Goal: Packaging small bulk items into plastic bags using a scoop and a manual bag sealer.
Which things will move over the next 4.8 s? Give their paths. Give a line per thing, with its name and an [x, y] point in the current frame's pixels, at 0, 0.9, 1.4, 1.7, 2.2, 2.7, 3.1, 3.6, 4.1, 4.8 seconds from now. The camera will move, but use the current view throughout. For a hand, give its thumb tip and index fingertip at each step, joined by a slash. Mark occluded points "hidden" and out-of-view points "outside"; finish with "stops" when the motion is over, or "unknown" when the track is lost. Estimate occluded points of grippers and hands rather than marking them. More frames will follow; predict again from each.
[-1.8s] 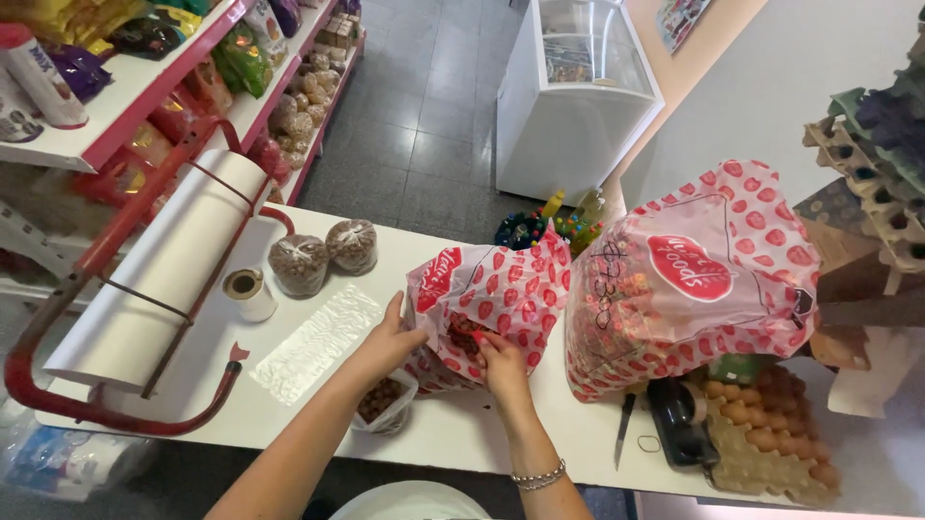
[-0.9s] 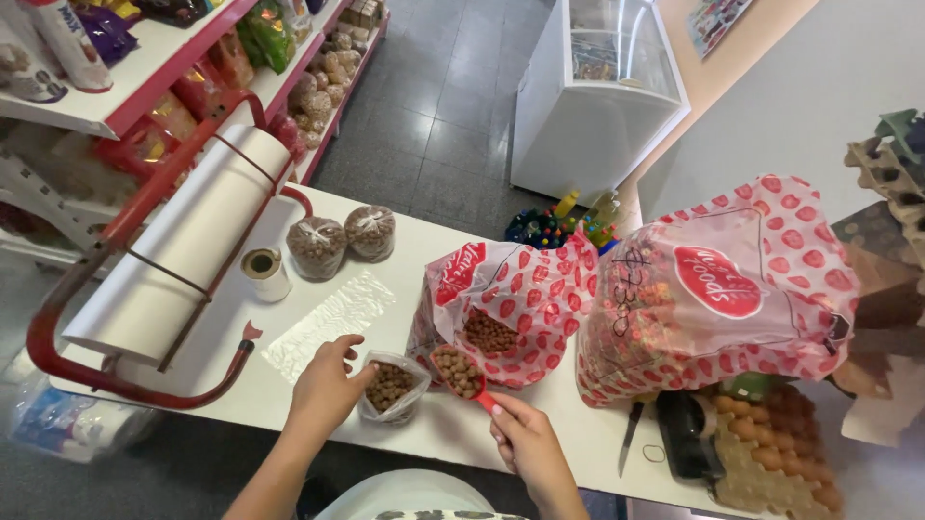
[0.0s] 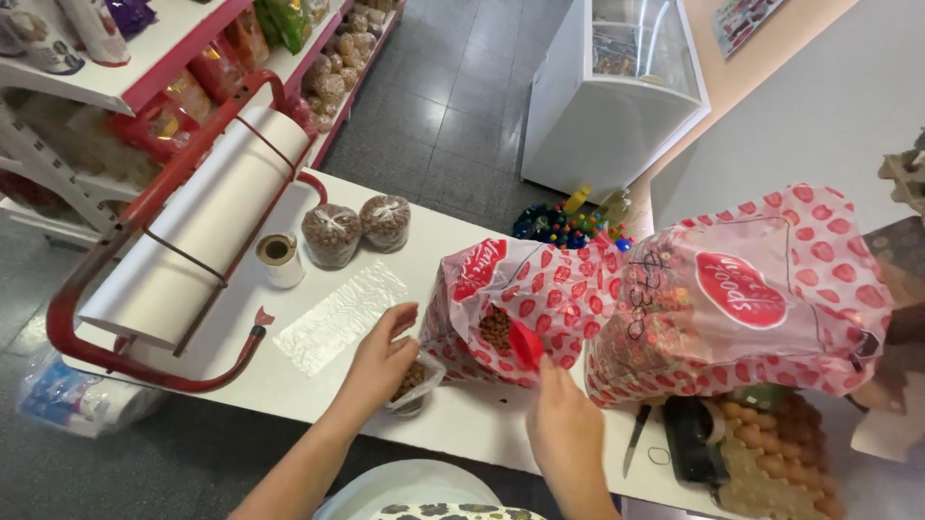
red plastic scoop: [529, 350] [500, 324] [514, 341] [506, 369] [416, 379] [521, 367] [501, 337] stops
small clear plastic bag: [413, 384] [413, 384] [413, 384] [413, 384] [406, 381] [404, 382] [403, 386] [406, 399] [404, 412] [430, 430]
left hand: [413, 339]/[418, 306] [504, 299]/[474, 274] [449, 320]/[433, 278] [406, 346]/[415, 324] [382, 382]/[394, 350] [381, 366]/[386, 352] [361, 363]/[389, 356] [353, 383]/[359, 387] [370, 418]/[361, 420] [416, 397]/[412, 398]
right hand: [544, 396]/[545, 357] [509, 335]/[504, 327] [536, 368]/[526, 349] [531, 400]/[515, 379] [434, 399]/[424, 384] [539, 409]/[537, 378] [429, 410]/[429, 397] [454, 380]/[439, 376] [453, 422]/[438, 376] [424, 409]/[423, 411]

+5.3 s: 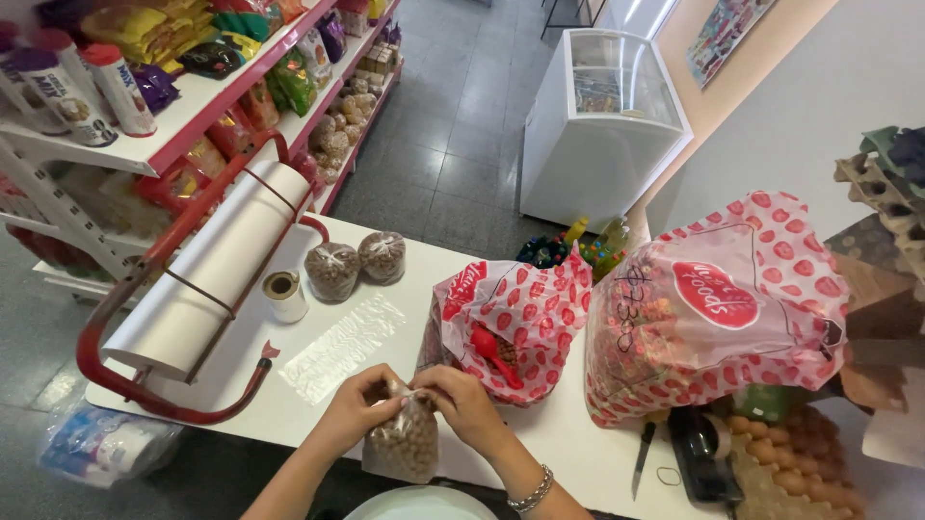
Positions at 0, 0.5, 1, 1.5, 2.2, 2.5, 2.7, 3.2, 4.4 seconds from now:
small clear plastic bag: [402, 438] [406, 440] [387, 434] [389, 421] [394, 421] [395, 431] [394, 413] [404, 420] [395, 424]
left hand: [407, 400]/[398, 399] [402, 414]/[404, 409] [384, 405]/[381, 401] [386, 399]/[379, 405] [395, 404]/[383, 416] [383, 414]/[369, 427] [401, 398]/[393, 405] [410, 399]/[405, 398] [395, 410]/[401, 396]
right hand: [422, 389]/[414, 389] [408, 397]/[397, 387] [397, 426]/[386, 378] [395, 416]/[390, 399] [415, 401]/[410, 404] [425, 418]/[424, 423] [426, 442]/[408, 439] [418, 391]/[414, 391] [403, 402]/[402, 400]

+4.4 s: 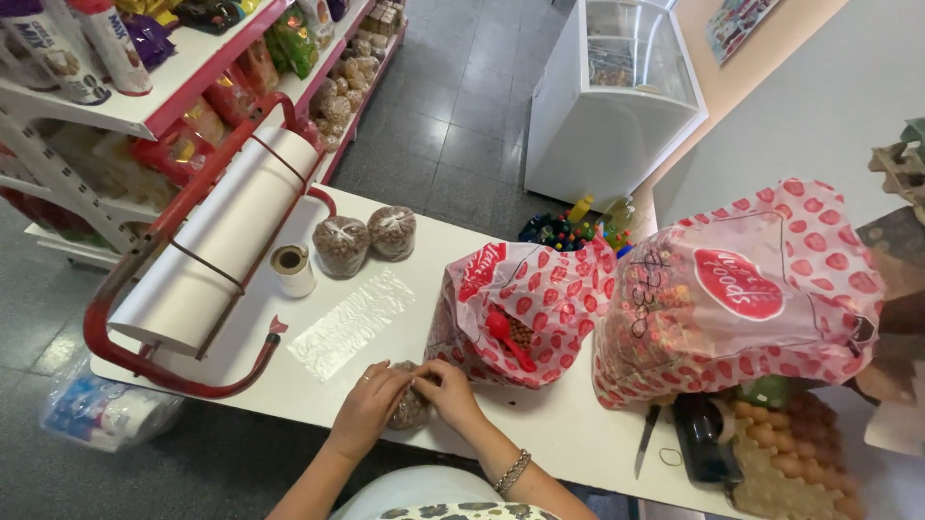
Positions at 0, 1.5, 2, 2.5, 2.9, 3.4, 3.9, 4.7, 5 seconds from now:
small clear plastic bag: [406, 403] [411, 391] [431, 241] [428, 250] stops
small clear plastic bag: [350, 325] [350, 325] [350, 325] [354, 320] [421, 351] [417, 365] [407, 386] [446, 396] [470, 413]
left hand: [407, 389]/[412, 375] [422, 409]/[399, 356] [433, 262]/[430, 225] [389, 304]/[384, 286] [405, 355]/[410, 349] [410, 388]/[418, 390] [380, 380]/[377, 372] [431, 362]/[430, 382] [445, 382]/[430, 412]
right hand: [413, 381]/[411, 378] [452, 402]/[444, 408] [487, 431]/[482, 438] unknown

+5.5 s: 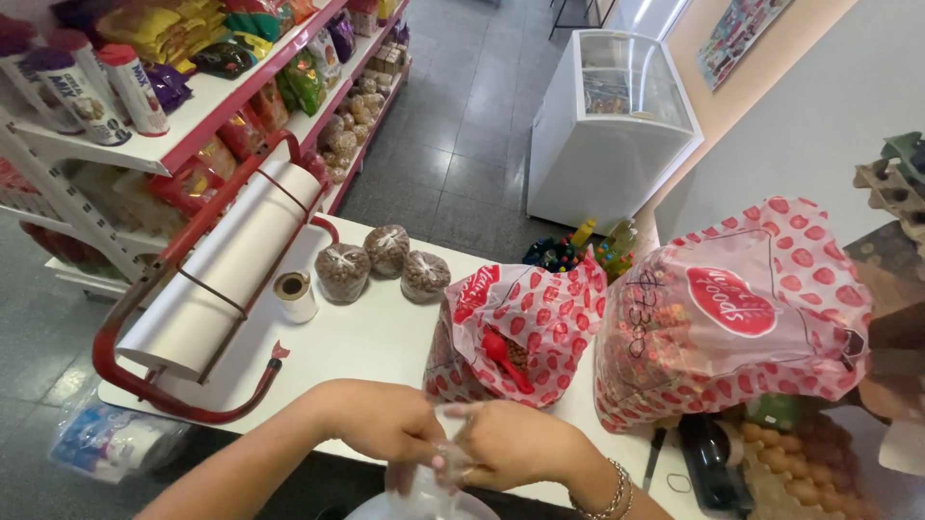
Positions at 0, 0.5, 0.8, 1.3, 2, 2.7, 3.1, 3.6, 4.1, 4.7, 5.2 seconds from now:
red plastic scoop: [502, 355] [502, 355] [502, 355] [502, 355] hidden hidden [510, 343] [516, 352] [524, 361] [521, 399] [467, 385]
small clear plastic bag: [434, 465] [441, 407] [437, 415] [440, 402] [432, 426] [432, 426] [432, 426] [439, 427] [449, 407] [462, 403] [449, 405]
left hand: [434, 458]/[412, 461] [417, 440]/[408, 435] [408, 438]/[397, 438] [413, 423]/[407, 427] [464, 363]/[496, 349] [454, 360]/[455, 290] [463, 351]/[446, 297] [440, 386]/[455, 361] [416, 412]/[424, 423] [438, 430]/[433, 441] [434, 434]/[426, 443]
right hand: [455, 482]/[469, 472] [460, 428]/[464, 426] [459, 435]/[463, 440] [455, 434]/[449, 431] [560, 352]/[559, 343] [543, 369]/[544, 369] [513, 364]/[511, 355] [526, 359]/[516, 351] [542, 370]/[531, 361] [549, 415]/[534, 401] [492, 418]/[479, 388]

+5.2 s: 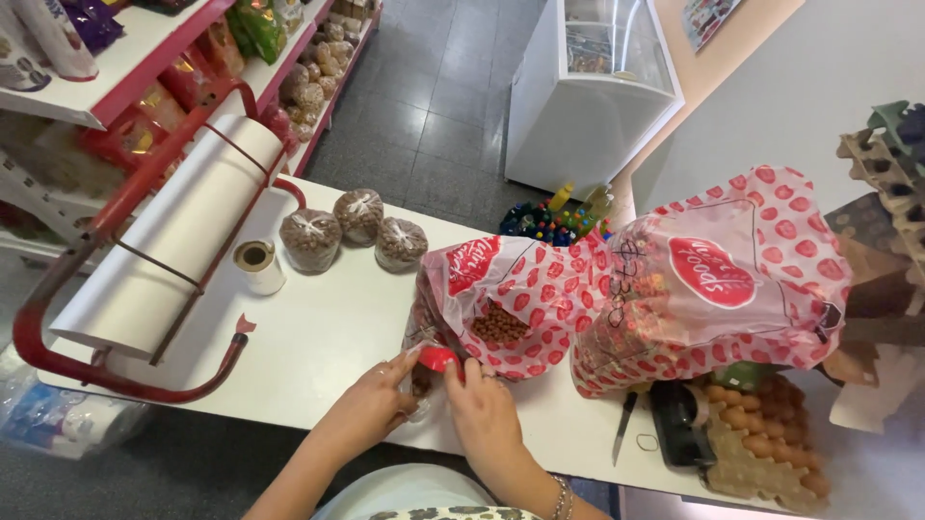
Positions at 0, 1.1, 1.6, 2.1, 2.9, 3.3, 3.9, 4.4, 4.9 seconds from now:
red plastic scoop: [442, 361] [486, 332] [507, 342] [509, 370] [455, 371] [496, 327] [494, 333] [509, 350] [486, 383]
left hand: [408, 413]/[400, 423] [436, 336]/[424, 292] [406, 395]/[405, 383] [401, 387]/[410, 371] [393, 384]/[395, 364] [432, 328]/[424, 304] [419, 323]/[419, 293] [398, 388]/[412, 366] [399, 396]/[398, 355]
right hand: [468, 395]/[454, 365] [492, 338]/[490, 327] [522, 366]/[514, 345] [533, 401]/[520, 380] [504, 421]/[476, 376] [506, 349]/[509, 322] [500, 346]/[493, 331] [527, 379]/[521, 358] [513, 414]/[499, 396]

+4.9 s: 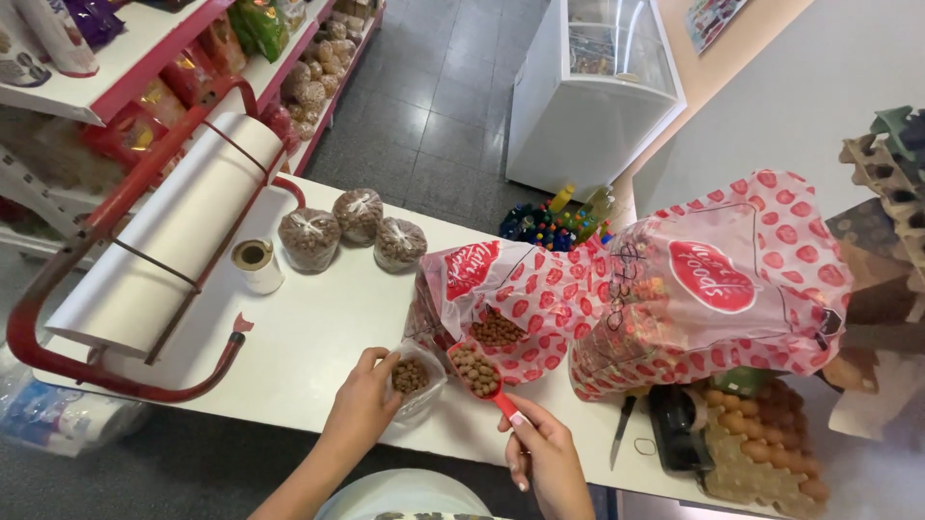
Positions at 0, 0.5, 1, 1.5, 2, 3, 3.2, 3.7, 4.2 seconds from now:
red plastic scoop: [486, 383] [425, 372] [519, 336] [511, 336] [504, 335] [507, 342] [512, 353] [458, 392] [436, 382]
left hand: [398, 396]/[397, 354] [401, 416]/[401, 357] [417, 356]/[411, 316] [479, 339]/[439, 282] [449, 347]/[423, 294] [392, 392]/[392, 371] [394, 394]/[392, 370] stops
right hand: [512, 415]/[499, 396] [454, 415]/[436, 379] [532, 388]/[533, 347] [484, 332]/[478, 320] [517, 353]/[514, 339] [525, 372]/[520, 346] [532, 382]/[527, 355] [486, 410]/[473, 389] [471, 427]/[450, 390]

